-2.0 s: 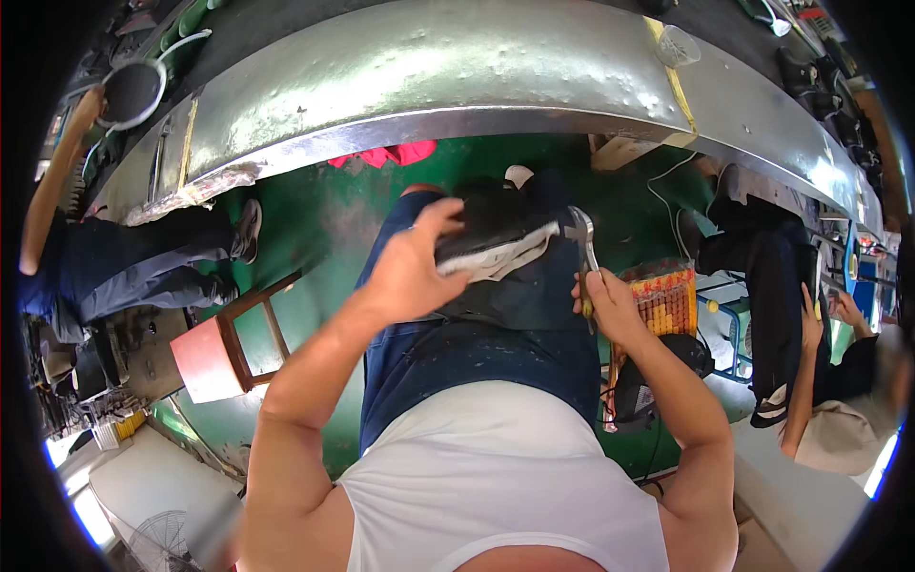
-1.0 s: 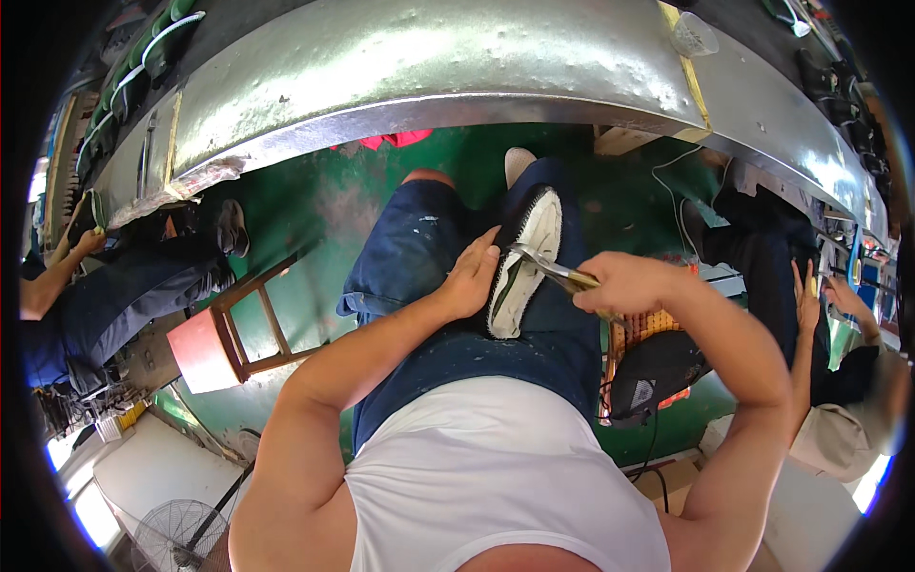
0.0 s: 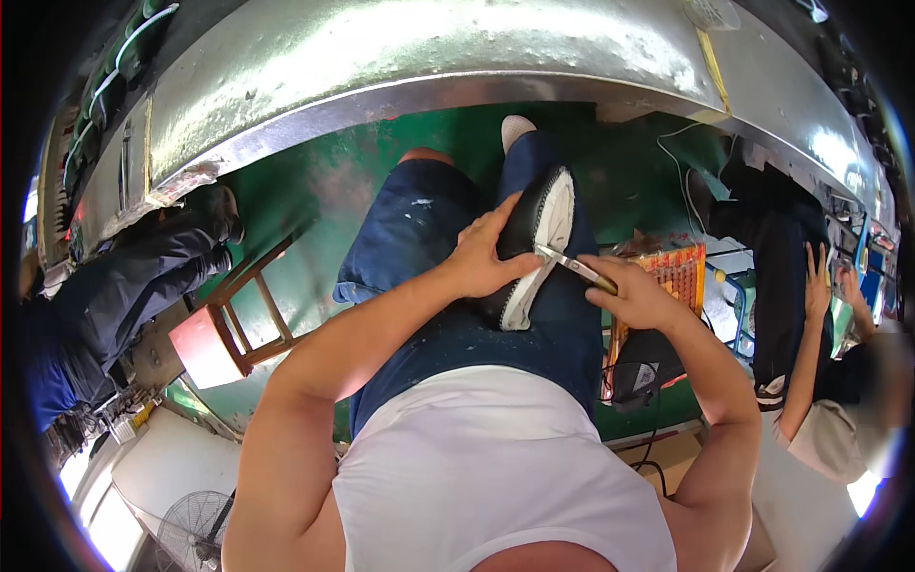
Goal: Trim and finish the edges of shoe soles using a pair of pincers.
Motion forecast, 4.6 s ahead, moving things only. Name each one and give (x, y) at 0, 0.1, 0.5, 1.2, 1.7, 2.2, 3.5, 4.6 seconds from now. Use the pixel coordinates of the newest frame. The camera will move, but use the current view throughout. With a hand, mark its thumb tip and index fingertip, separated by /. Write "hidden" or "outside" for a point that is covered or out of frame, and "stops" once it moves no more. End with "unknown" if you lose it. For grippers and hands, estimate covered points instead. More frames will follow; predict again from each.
metal pincers with yellowish handles: (572, 266) (587, 248) (556, 240) (564, 199) (550, 246) (539, 296) (607, 33) (586, 7)
black boot with white insole: (532, 246) (533, 250) (530, 254) (536, 259) (534, 256) (528, 258) (437, 203) outside
left hand: (533, 265)/(517, 194) (534, 261)/(516, 192) (522, 247)/(506, 187) (528, 245)/(545, 209) (529, 246)/(495, 185) (532, 244)/(512, 182) (381, 118)/(486, 107) outside
right hand: (590, 298)/(582, 261) (600, 266)/(604, 227) (552, 272)/(550, 269) (575, 220)/(576, 240) (559, 270)/(571, 269) (554, 319)/(565, 306) (621, 69)/(638, 46) (602, 27)/(624, 9)

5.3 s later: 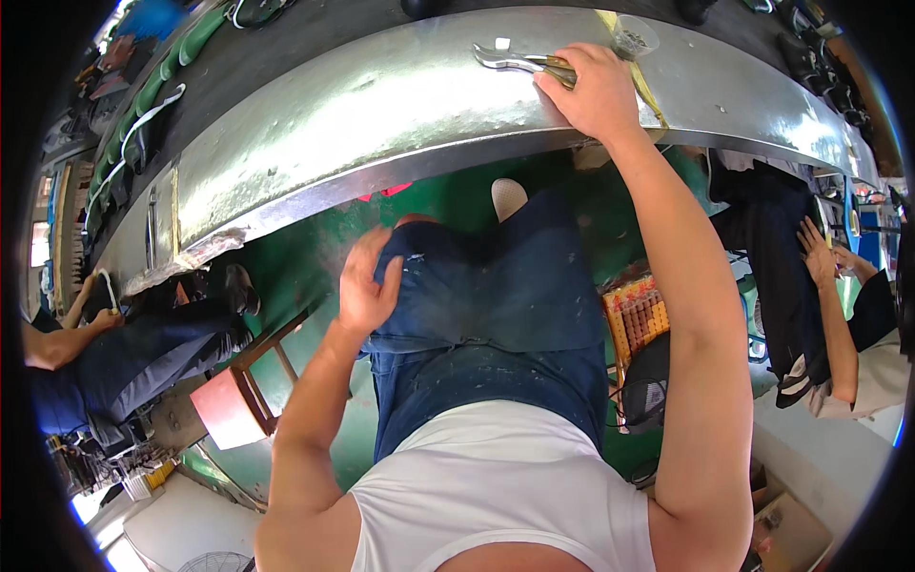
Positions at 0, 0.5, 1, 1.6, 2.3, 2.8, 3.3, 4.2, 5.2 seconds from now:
left hand: (395, 260)/(386, 232) (348, 330)/(339, 326) (356, 337)/(351, 337) (362, 330)/(360, 326) (369, 325)/(369, 321) (368, 328)/(368, 323) (378, 323)/(366, 304) (398, 311)/(376, 280) (283, 150)/(289, 141)

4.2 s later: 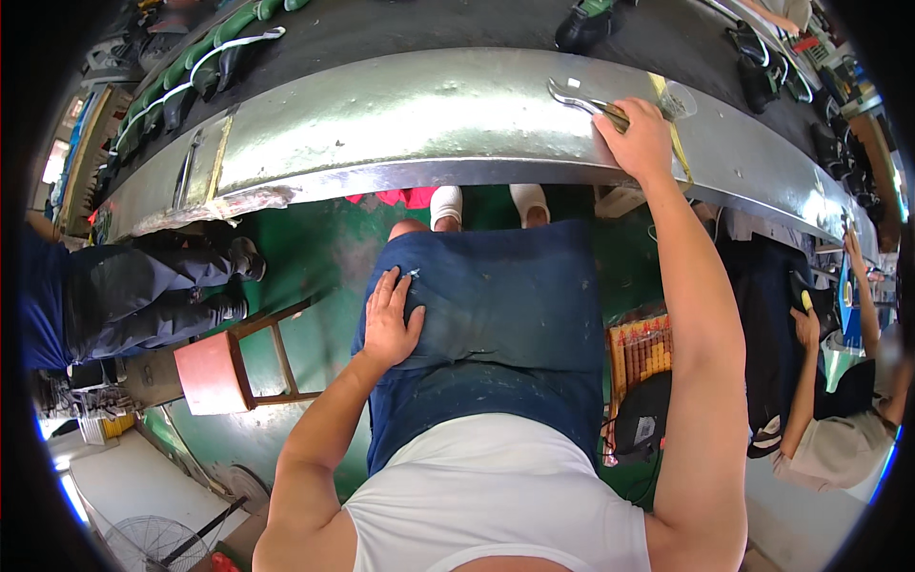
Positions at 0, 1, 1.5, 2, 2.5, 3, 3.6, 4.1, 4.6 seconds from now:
metal pincers with yellowish handles: (590, 104) (591, 113) (591, 123) (598, 147) (591, 140) (587, 118) (603, 252) (565, 318) (536, 304)
black boot with white insole: hidden (221, 66) (221, 66) (221, 66) (309, 35) (276, 39) (524, 310) (507, 312) (492, 317)
left hand: (419, 309)/(404, 275) (357, 127)/(361, 121) (341, 8)/(315, 18) outside outside (277, 59)/(282, 52) (524, 341)/(495, 290) (522, 277)/(525, 243) (497, 274)/(500, 243)
right hand: (599, 117)/(615, 104) (603, 128)/(621, 110) (608, 142)/(622, 116) (613, 164)/(625, 132) (613, 160)/(625, 128) (606, 140)/(620, 117) (602, 265)/(593, 275) (566, 352)/(560, 347) (538, 338)/(539, 327)

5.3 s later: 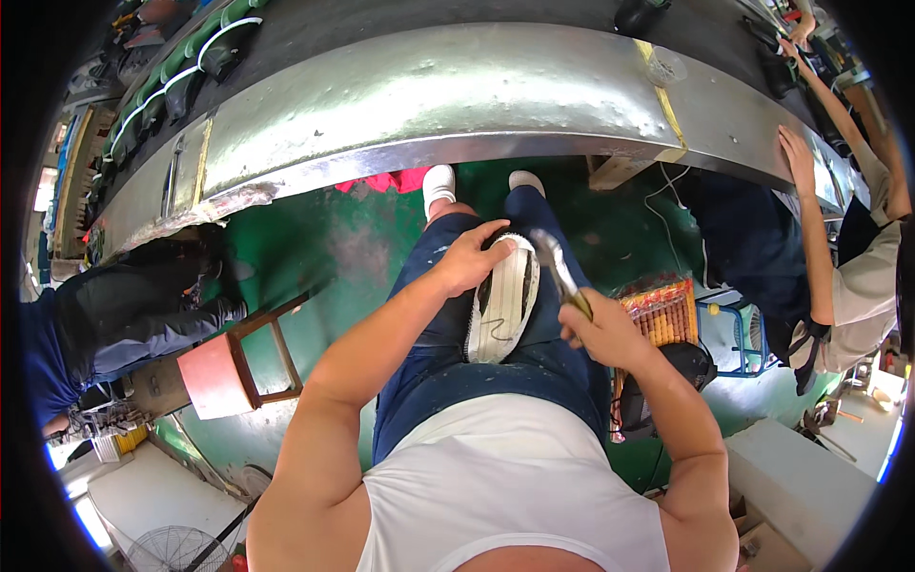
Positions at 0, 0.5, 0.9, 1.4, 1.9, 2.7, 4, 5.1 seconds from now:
metal pincers with yellowish handles: (565, 280) (547, 313) (534, 312) (523, 305) (539, 288) (550, 266) (574, 292) (537, 297)
black boot with white insole: (500, 296) (504, 294) (517, 292) (507, 282) (509, 284) (513, 284) (518, 276) (515, 269)
left hand: (511, 244)/(507, 223) (485, 311)/(479, 264) (489, 330)/(477, 280) (466, 277)/(472, 267) (488, 293)/(477, 262) (497, 310)/(482, 266) (512, 296)/(504, 252) (502, 271)/(497, 241)
right hand: (562, 312)/(563, 318) (566, 344)/(569, 339) (562, 329)/(559, 311) (544, 321)/(546, 310) (566, 308)/(562, 285) (556, 289)/(567, 289) (577, 329)/(575, 322) (541, 319)/(550, 315)

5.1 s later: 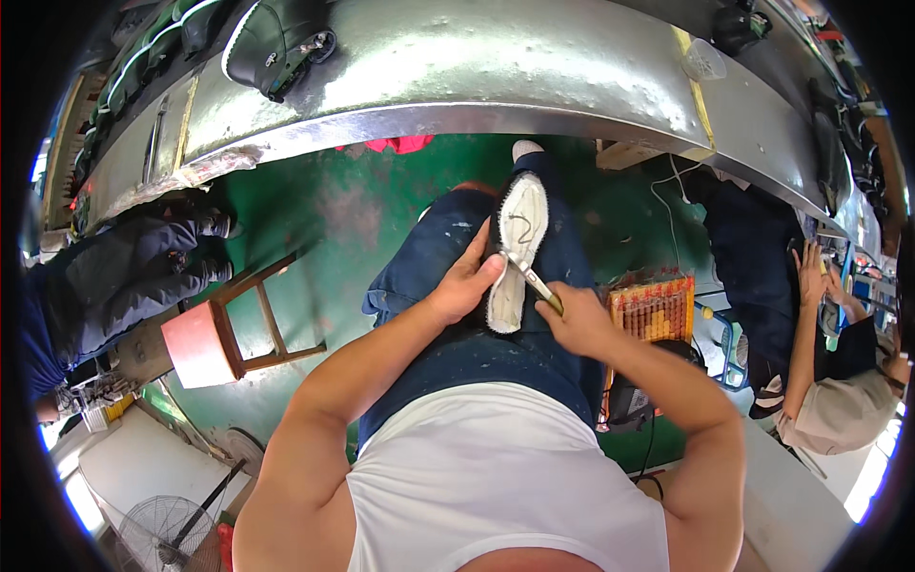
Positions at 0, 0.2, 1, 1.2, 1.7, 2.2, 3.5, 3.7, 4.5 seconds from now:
metal pincers with yellowish handles: (535, 282) (546, 281) (554, 258) (539, 261) (575, 225) (560, 212) (554, 307) (569, 301) (640, 178)
black boot with white insole: (515, 250) (520, 250) (521, 253) (521, 250) (530, 252) (526, 251) (526, 253) (529, 251) (526, 152)
left hand: (501, 252)/(497, 217) (510, 261)/(494, 217) (513, 265)/(491, 215) (507, 262)/(490, 212) (514, 257)/(523, 222) (518, 256)/(498, 203) (514, 295)/(486, 237) (521, 296)/(492, 235) (425, 114)/(517, 125)
right hand: (538, 305)/(547, 301) (553, 313)/(562, 309) (558, 285)/(555, 294) (530, 282)/(532, 300) (573, 249)/(571, 267) (564, 235)/(573, 257) (569, 321)/(583, 322) (578, 326)/(587, 332) (637, 195)/(638, 195)

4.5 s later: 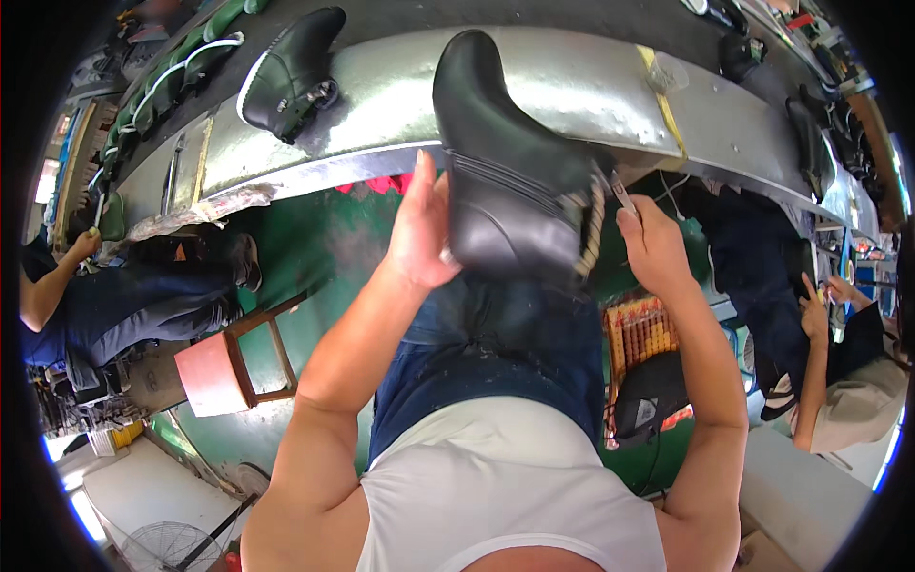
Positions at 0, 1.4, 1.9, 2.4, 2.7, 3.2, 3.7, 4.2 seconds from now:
metal pincers with yellowish handles: (622, 194) hidden hidden (590, 81) (603, 99) (561, 287) (531, 290) (533, 276)
black boot with white insole: (289, 80) (289, 80) (295, 66) (294, 163) (503, 287) (499, 289) (488, 293) (492, 295)
right hand: (619, 210)/(623, 211) (602, 88)/(623, 79) (601, 89)/(622, 80) (604, 94)/(625, 85) (598, 120)/(629, 98) (558, 310)/(554, 315) (525, 315)/(519, 317) (541, 313)/(549, 307)

